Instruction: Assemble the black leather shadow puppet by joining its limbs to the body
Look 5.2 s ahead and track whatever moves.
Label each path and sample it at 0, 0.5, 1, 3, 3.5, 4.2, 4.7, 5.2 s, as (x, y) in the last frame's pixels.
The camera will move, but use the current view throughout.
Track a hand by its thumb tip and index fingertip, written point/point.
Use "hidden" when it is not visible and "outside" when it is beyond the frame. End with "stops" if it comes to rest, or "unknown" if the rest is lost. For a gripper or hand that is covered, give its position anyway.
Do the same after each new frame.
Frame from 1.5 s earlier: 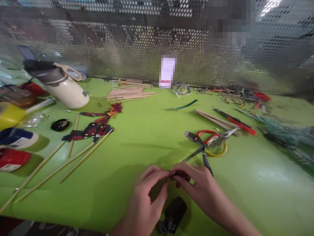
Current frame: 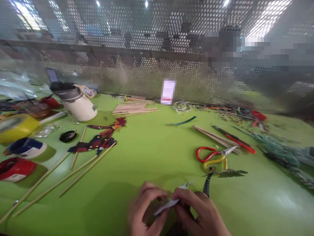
black leather shadow puppet: (186, 187) (187, 181) (187, 176) (158, 184) (159, 166) (154, 170) (152, 170) (151, 169)
black puppet leg piece: hidden hidden hidden hidden hidden (193, 197) (190, 198) (185, 198)

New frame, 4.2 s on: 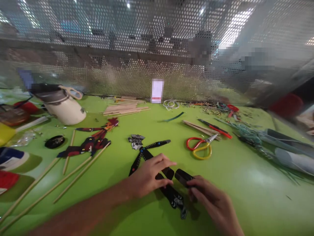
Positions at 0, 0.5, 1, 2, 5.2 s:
black puppet leg piece: (186, 180) (184, 181) (179, 181) stops
left hand: (173, 184)/(178, 164) (170, 180)/(176, 167) (170, 182)/(175, 172) (169, 180)/(174, 174) (167, 178)/(174, 162)
right hand: (193, 192)/(187, 187) (187, 184)/(185, 176) (184, 180)/(182, 175) (182, 181)/(183, 181) unknown

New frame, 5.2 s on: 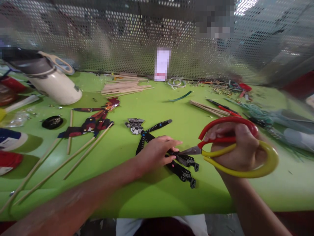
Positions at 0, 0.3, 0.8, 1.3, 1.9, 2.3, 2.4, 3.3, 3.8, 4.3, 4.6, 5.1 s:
black puppet leg piece: (186, 161) (187, 161) (187, 160) (185, 159) (186, 160) (178, 152) (177, 152) (187, 162) stops
red and yellow handled scissors: hidden (226, 147) (225, 147) (219, 146) (212, 146) (212, 157) (214, 155) (261, 183) (236, 154) (233, 138) (230, 138) (209, 129)
left hand: (174, 157)/(182, 142) (174, 157)/(182, 142) (174, 156)/(182, 143) (175, 157)/(183, 145) (177, 156)/(181, 149) (176, 153)/(180, 150) (176, 154)/(180, 151) (178, 160)/(180, 152) (178, 159)/(179, 152) (179, 162)/(181, 152) (179, 162)/(180, 152) (178, 159)/(179, 150)

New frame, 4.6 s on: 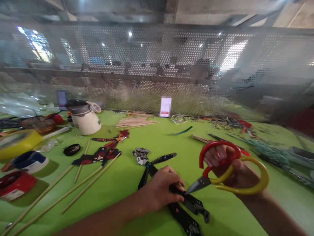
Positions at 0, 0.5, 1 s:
red and yellow handled scissors: (226, 172) (205, 161) (204, 159)
right hand: (232, 160)/(224, 160) (219, 137)/(210, 159) (216, 131)/(209, 155)

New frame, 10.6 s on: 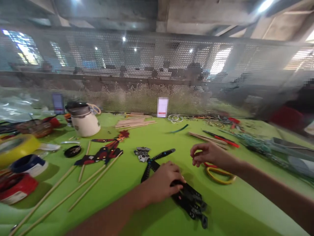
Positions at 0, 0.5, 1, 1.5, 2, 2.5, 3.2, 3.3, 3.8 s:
black puppet leg piece: (193, 195) (193, 192) (193, 192) (194, 196) (189, 197) (185, 190) (192, 189) (193, 189) (195, 193)
small brass paper fastener: hidden hidden hidden hidden hidden (193, 169) (191, 178) (191, 178) (190, 180)
left hand: (185, 191)/(187, 184) (182, 189)/(186, 179) (182, 187)/(184, 180) (185, 182)/(180, 182) (184, 190)/(183, 187) (189, 185)/(184, 187) (191, 183)/(192, 181) (191, 184)/(191, 180) (188, 185)/(190, 190)
right hand: (191, 160)/(191, 157) (188, 180)/(188, 179) (189, 180)/(189, 180) (191, 177)/(191, 176) (192, 174)/(193, 175) (196, 171)/(197, 171) (194, 180)/(195, 181) stops

